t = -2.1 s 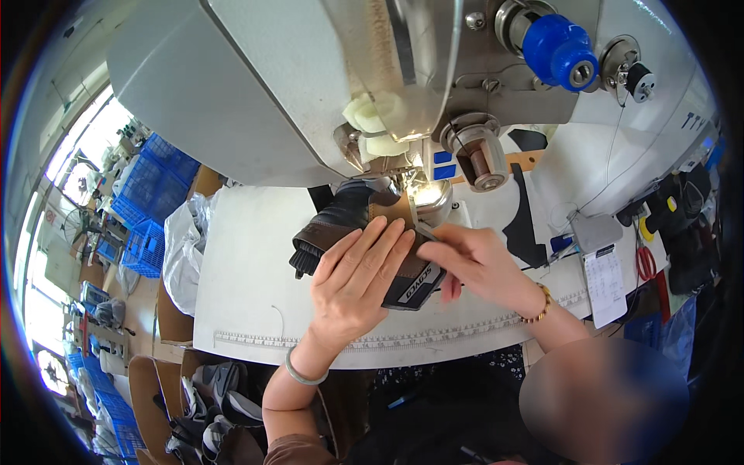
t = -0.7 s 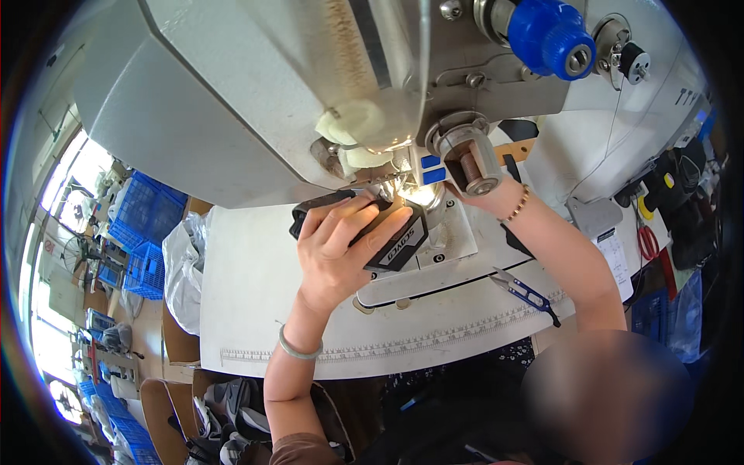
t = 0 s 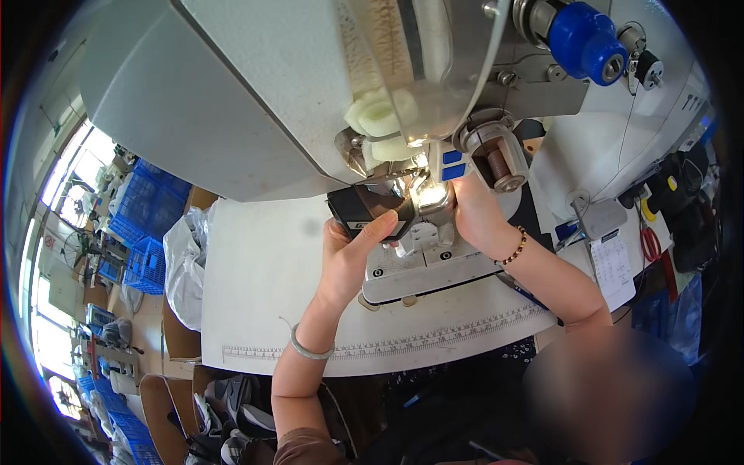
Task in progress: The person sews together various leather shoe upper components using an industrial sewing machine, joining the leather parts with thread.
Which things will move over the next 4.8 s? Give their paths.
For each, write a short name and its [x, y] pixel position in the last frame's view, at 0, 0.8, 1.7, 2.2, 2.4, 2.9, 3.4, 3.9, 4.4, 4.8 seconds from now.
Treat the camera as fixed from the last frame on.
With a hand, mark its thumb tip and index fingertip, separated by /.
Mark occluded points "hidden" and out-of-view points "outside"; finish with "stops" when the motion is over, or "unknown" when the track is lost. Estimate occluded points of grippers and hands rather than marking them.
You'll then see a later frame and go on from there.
brown and black leather boot upper: [370, 209] [364, 201] [350, 215] [340, 222] [340, 220] [331, 216] [337, 233] [336, 237] [333, 232] [335, 229]
left hand: [387, 216]/[393, 212] [376, 201]/[382, 201] [356, 209]/[354, 187] [359, 214]/[358, 197] [359, 210]/[359, 190] [351, 198]/[353, 180] [362, 229]/[360, 215] [376, 236]/[390, 235] [371, 218]/[385, 223] [369, 209]/[382, 215]
right hand: [435, 157]/[427, 162] [435, 152]/[438, 153] [453, 194]/[455, 179] [419, 244]/[400, 238] [413, 241]/[396, 235] [411, 234]/[391, 221] [423, 251]/[401, 239] [437, 242]/[416, 233] [424, 234]/[407, 220] [423, 232]/[409, 216]

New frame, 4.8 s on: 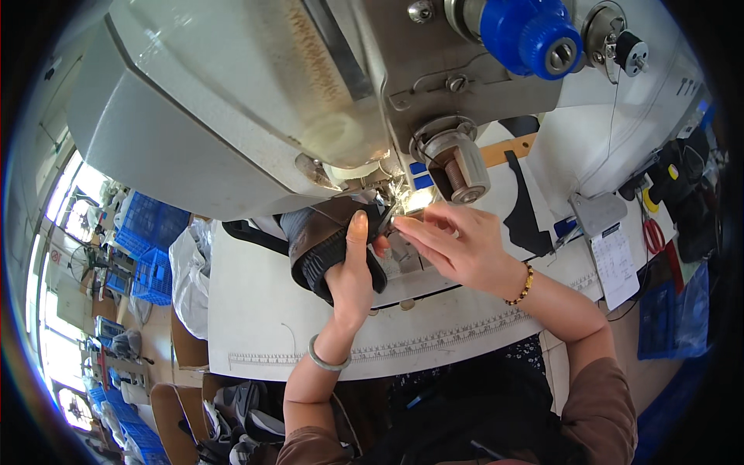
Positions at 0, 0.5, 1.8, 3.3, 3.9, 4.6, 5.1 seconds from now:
brown and black leather boot upper: [325, 238] [333, 245] [324, 307] [333, 299] [331, 293] [331, 290] [323, 281]
blue thread snips: [523, 288] [523, 288] [475, 248] [462, 223] [461, 207] [449, 226] [402, 285]
left hand: [358, 217]/[373, 222] [262, 216]/[265, 220] [396, 245]/[377, 189] [392, 236]/[376, 228] [375, 218]/[372, 223] [368, 216]/[370, 218] [386, 220]/[387, 223]
right hand: [413, 237]/[396, 222] [337, 233]/[341, 259] [490, 255]/[483, 234] [453, 242]/[426, 217] [452, 229]/[438, 214] [440, 234]/[422, 214] [419, 269]/[388, 249]

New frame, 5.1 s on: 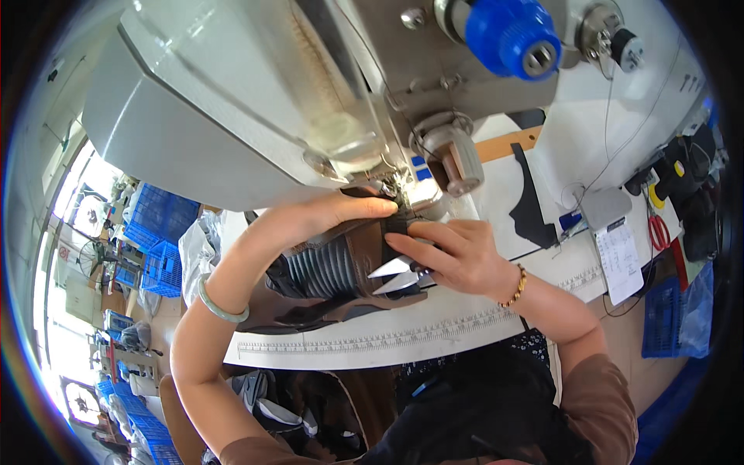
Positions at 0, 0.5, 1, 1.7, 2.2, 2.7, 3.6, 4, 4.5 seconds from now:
brown and black leather boot upper: [331, 267] [334, 261] [330, 264] [377, 300] [424, 310] [412, 312] [447, 317] [443, 311] [447, 310]
blue thread snips: [407, 271] [404, 263] [501, 262] [513, 262] stops
left hand: [393, 208]/[393, 211] [373, 199]/[370, 203] [371, 200]/[368, 201] [359, 202]/[370, 200] [379, 214]/[383, 213] [380, 214]/[385, 205] [401, 221]/[403, 213] stops
right hand: [424, 257]/[394, 236] [423, 254]/[390, 231] [497, 279]/[507, 255] [417, 231]/[425, 241] [436, 215]/[441, 223] [428, 210]/[442, 220] [425, 192]/[447, 207] [425, 190]/[456, 208] [426, 184]/[459, 201]

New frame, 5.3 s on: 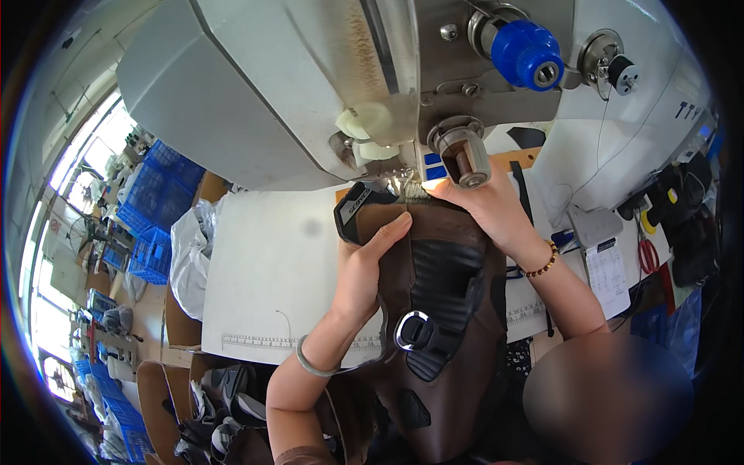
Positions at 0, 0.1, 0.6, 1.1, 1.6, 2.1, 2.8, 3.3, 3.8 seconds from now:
brown and black leather boot upper: [439, 308] [438, 309] [430, 305] [420, 296] [409, 300] [371, 291] [345, 266] [362, 274] [381, 278]
left hand: [402, 222]/[402, 212] [402, 218]/[403, 209] [402, 213]/[404, 206] [405, 206]/[409, 210] [409, 209]/[410, 202] [399, 206]/[399, 205] [387, 199]/[388, 208] [239, 176]/[249, 174] [419, 287]/[385, 237]
right hand: [431, 183]/[452, 176] [433, 182]/[453, 174] [439, 185]/[455, 179] [444, 182]/[446, 196] [442, 192]/[428, 204] [435, 202]/[424, 225] [415, 249]/[400, 233] [425, 300]/[423, 287] [412, 333]/[431, 304]

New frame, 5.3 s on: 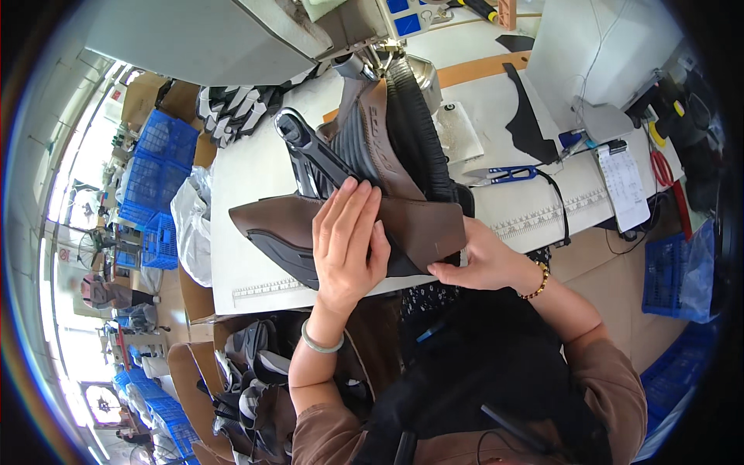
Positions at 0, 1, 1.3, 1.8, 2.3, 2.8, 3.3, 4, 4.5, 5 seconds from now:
brown and black leather boot upper: [360, 180] [356, 194] [360, 186] [344, 197] [338, 205] [324, 215] [328, 209] [324, 203] [324, 206] [338, 182]
blue thread snips: [506, 174] [506, 174] [506, 174] [498, 177] [455, 163] [390, 171] [381, 165] [357, 191] [360, 188] [522, 181]
left hand: [371, 223]/[376, 193] [441, 260]/[429, 204] [398, 247]/[395, 200] [352, 245]/[340, 231] [340, 238]/[329, 224] [317, 232]/[310, 214] [314, 231]/[300, 208] [311, 237]/[287, 209] [310, 239]/[280, 213] [335, 267]/[356, 240]
right hand: [437, 269]/[418, 217] [430, 253]/[418, 217] [428, 250]/[418, 220] [516, 190]/[510, 169] [464, 187]/[454, 157] [398, 193]/[382, 163] [391, 185]/[378, 155] [369, 205]/[363, 174] [370, 207]/[365, 174] [522, 196]/[523, 168]

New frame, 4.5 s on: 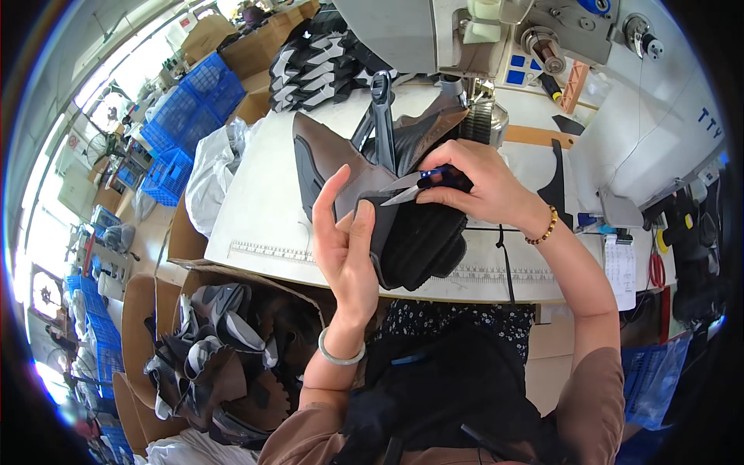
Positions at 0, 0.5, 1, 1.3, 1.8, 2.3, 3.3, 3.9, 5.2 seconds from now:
brown and black leather boot upper: [384, 186] [412, 167] [436, 168] [444, 189] [434, 171] [428, 163] [427, 172] [425, 158] [424, 166]
blue thread snips: [422, 183] [543, 232] [548, 245] stops
left hand: [364, 206]/[343, 175] [386, 233]/[405, 222] [422, 167]/[402, 109] [434, 154]/[438, 107] [429, 174]/[464, 136] [432, 172]/[466, 135] [436, 181]/[466, 141] [437, 176]/[464, 131] [440, 170]/[469, 136]
right hand: [424, 201]/[430, 173] [538, 245]/[546, 223] [461, 175]/[458, 160] [465, 173]/[457, 163] [469, 176]/[462, 161] [470, 174]/[463, 157] [469, 180]/[463, 164] [466, 180]/[461, 162] [468, 193]/[461, 171]

